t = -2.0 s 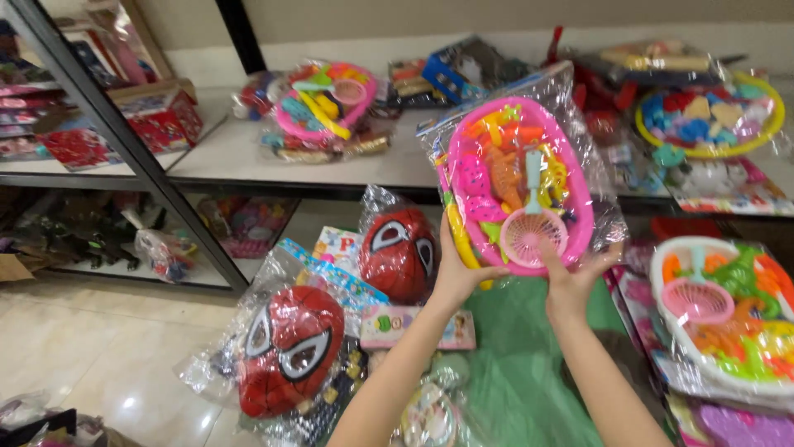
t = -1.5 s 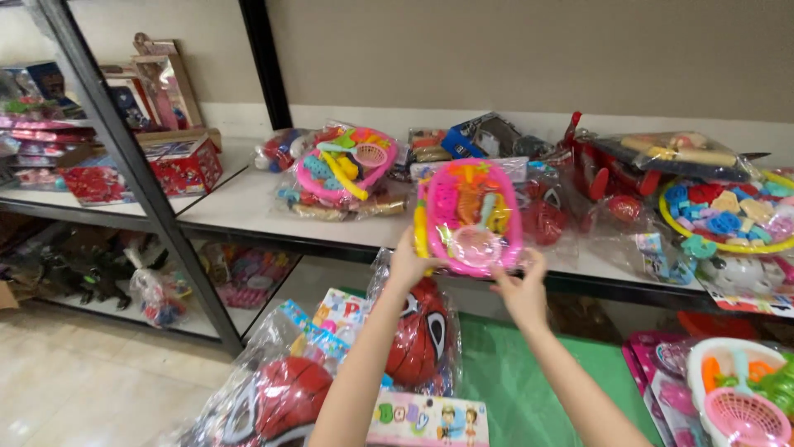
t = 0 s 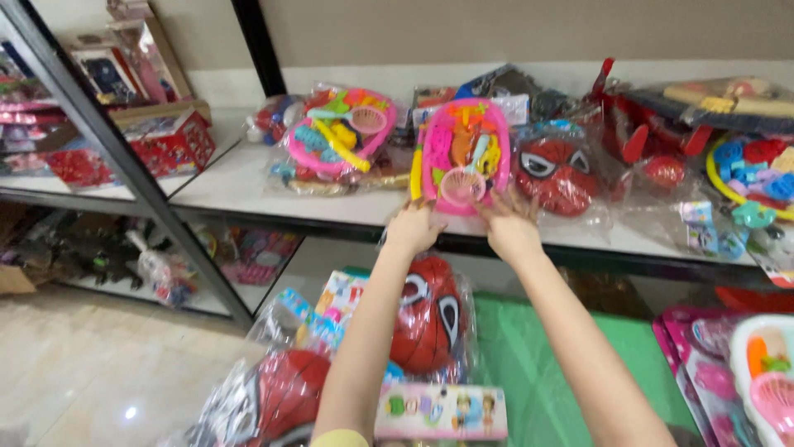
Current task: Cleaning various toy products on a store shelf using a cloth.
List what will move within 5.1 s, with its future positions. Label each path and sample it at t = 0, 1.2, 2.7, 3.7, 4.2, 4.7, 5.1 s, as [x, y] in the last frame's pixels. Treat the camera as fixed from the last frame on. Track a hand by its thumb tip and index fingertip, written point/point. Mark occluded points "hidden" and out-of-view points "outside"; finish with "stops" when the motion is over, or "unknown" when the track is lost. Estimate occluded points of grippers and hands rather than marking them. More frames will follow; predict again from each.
bagged pink tub toy set: [464, 155] [481, 183] stops
bagged red Spider-Man mask: [426, 315] [480, 272] [562, 427] outside outside outside outside
dark brown cloth: outside outside [706, 436] [563, 376] [535, 379] [577, 397] [623, 425]
left hand: [443, 227]/[433, 199] [454, 323]/[407, 268] outside/[513, 387] outside/[526, 437] outside/[516, 443] stops
right hand: [488, 221]/[475, 202] [513, 313]/[528, 294] [671, 433]/[686, 382] [536, 391]/[537, 370] [543, 400]/[530, 377] [575, 407]/[563, 383] [605, 444]/[606, 416]

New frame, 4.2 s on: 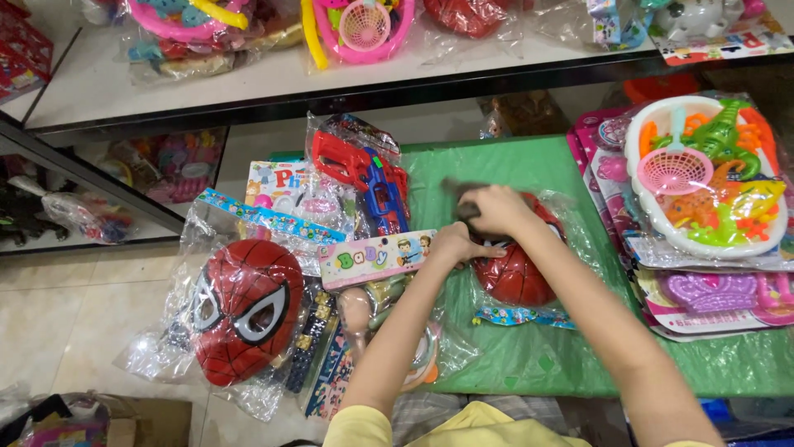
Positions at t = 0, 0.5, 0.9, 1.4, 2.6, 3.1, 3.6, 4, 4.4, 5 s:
bagged red Spider-Man mask: [520, 253] [522, 256] [523, 260] [510, 234] [496, 237] [499, 238] [502, 235] [505, 231] [506, 224] [506, 223]
dark brown cloth: [464, 199] [495, 199] [529, 206] [509, 176] [489, 187] [456, 213] [457, 192] [504, 200] [530, 203] [549, 185]
left hand: [503, 259]/[464, 258] [504, 256]/[464, 254] [505, 257]/[465, 255] [529, 282]/[502, 217] [497, 266]/[496, 227] [500, 266]/[501, 244] [496, 265]/[499, 232] [505, 273]/[500, 226] [505, 273]/[504, 224] [500, 274]/[507, 224]
right hand: [481, 217]/[469, 202] [505, 213]/[493, 197] [527, 232]/[526, 210] [505, 178]/[513, 163] [497, 195]/[490, 180] [469, 225]/[449, 218] [477, 215]/[459, 205] [516, 212]/[507, 196] [550, 224]/[536, 205] [548, 208]/[548, 191]

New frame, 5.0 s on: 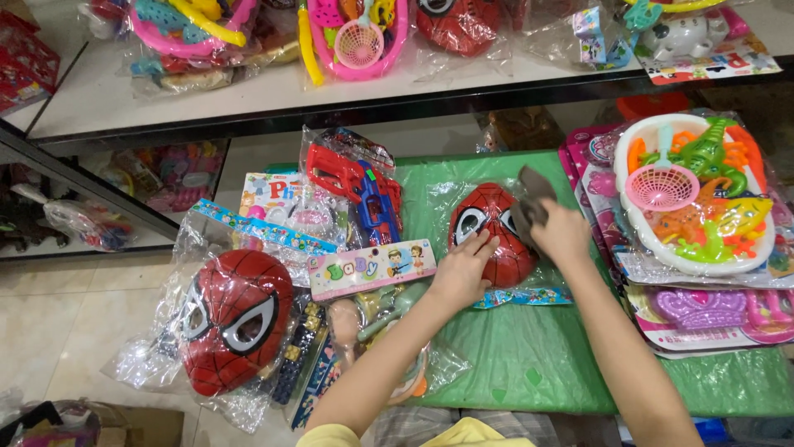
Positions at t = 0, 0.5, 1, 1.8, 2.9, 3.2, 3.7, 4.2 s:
dark brown cloth: [533, 199] [495, 215] [461, 257] [509, 262] [521, 252] [506, 201] [474, 172] [460, 208]
left hand: [487, 286]/[493, 236] [477, 255]/[478, 230] [475, 201]/[484, 197] [493, 219]/[498, 207] [492, 242]/[502, 197] [495, 243]/[496, 203] [509, 268]/[522, 253] [520, 272]/[517, 248]
right hand: [535, 220]/[535, 204] [500, 233]/[485, 212] [465, 291]/[455, 280] [525, 298]/[512, 277] [513, 280]/[510, 260] [513, 209]/[515, 191] [491, 187]/[480, 172] [458, 237]/[438, 230]

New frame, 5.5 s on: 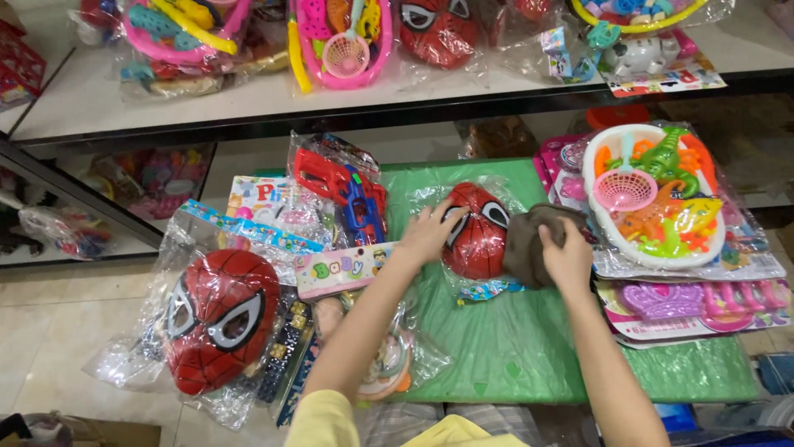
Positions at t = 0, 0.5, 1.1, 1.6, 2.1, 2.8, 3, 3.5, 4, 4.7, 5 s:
bagged red Spider-Man mask: [475, 231] [481, 235] [484, 215] [482, 182] [500, 191] [491, 207] [495, 212] [484, 189] [498, 197] [451, 178] [467, 188]
dark brown cloth: [536, 242] [544, 235] [654, 200] [494, 179] [501, 169] [468, 213] [526, 157] [479, 206] [494, 200] [484, 232] [463, 224]
left hand: [445, 250]/[470, 213] [464, 271]/[501, 226] [452, 195]/[453, 181] [469, 209]/[449, 171] [464, 202]/[454, 165] [447, 188]/[450, 173] [460, 192]/[454, 165] [437, 179]/[432, 158] [456, 193]/[452, 167] [402, 179]/[395, 157] [416, 183]/[408, 162]
right hand: [541, 229]/[550, 217] [556, 210]/[552, 205] [686, 219]/[721, 211] [470, 199]/[483, 164] [479, 183]/[484, 144] [475, 242]/[447, 215] [499, 180]/[488, 153] [466, 241]/[451, 205] [481, 235]/[467, 197] [475, 256]/[462, 230] [452, 253]/[440, 227]

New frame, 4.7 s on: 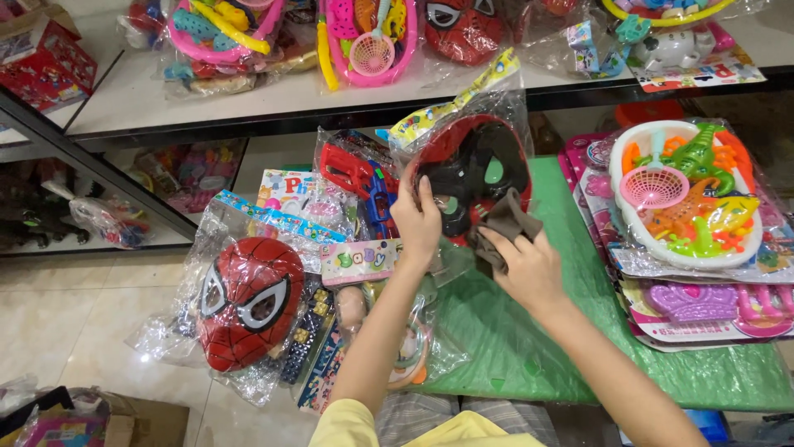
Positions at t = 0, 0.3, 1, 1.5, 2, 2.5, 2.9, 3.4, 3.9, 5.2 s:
bagged red Spider-Man mask: [471, 176] [488, 187] [501, 225] [467, 204] [431, 205] [442, 178] [458, 159] [480, 114] [460, 26] [462, 39]
dark brown cloth: [506, 227] [484, 218] [546, 161] [470, 234] [531, 255] [553, 250] stops
left hand: [423, 177]/[417, 156] [436, 181]/[429, 161] [466, 204]/[466, 192] [417, 185]/[419, 173] [387, 188]/[387, 173] [407, 187]/[386, 168] [424, 175]/[413, 155] [445, 170]/[420, 140] [436, 85]/[409, 54] [442, 96]/[427, 58]
right hand: [493, 255]/[482, 227] [470, 251]/[459, 224] [512, 189]/[507, 158] [476, 282]/[444, 253] [525, 267]/[527, 235] [436, 272]/[446, 220] [479, 212]/[478, 190] [528, 150]/[532, 129] [499, 56]/[513, 35] [481, 90]/[490, 48]

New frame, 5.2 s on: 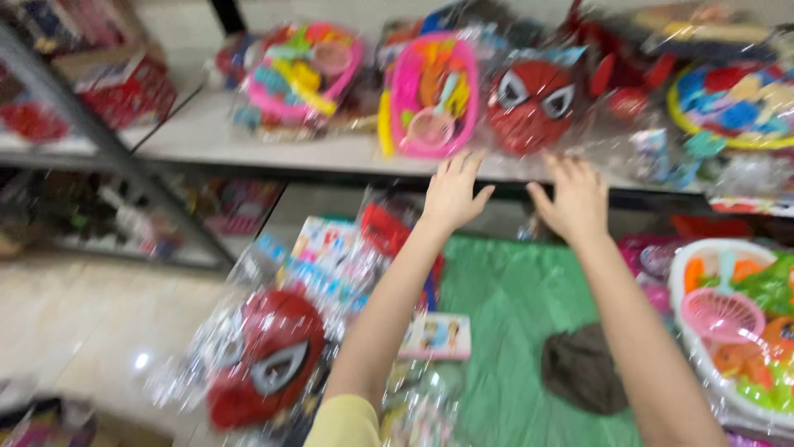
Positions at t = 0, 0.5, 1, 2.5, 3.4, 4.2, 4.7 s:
dark brown cloth: [583, 368] [583, 368] [583, 368] [518, 320] [510, 298] [549, 316] [517, 306]
bagged baby rattle set: [422, 379] [422, 379] [433, 398] [518, 389] [517, 385] [516, 376] [514, 376]
left hand: [488, 192]/[478, 152] [404, 328]/[398, 292] [417, 358]/[390, 309] [485, 318]/[485, 315] [461, 310]/[464, 301] [454, 306]/[460, 300] [452, 307]/[457, 303]
right hand: [530, 192]/[546, 153] [428, 362]/[432, 317] [476, 371]/[488, 356] [508, 332]/[524, 310] [507, 319]/[515, 293] [545, 335]/[555, 314] [510, 318]/[519, 300]

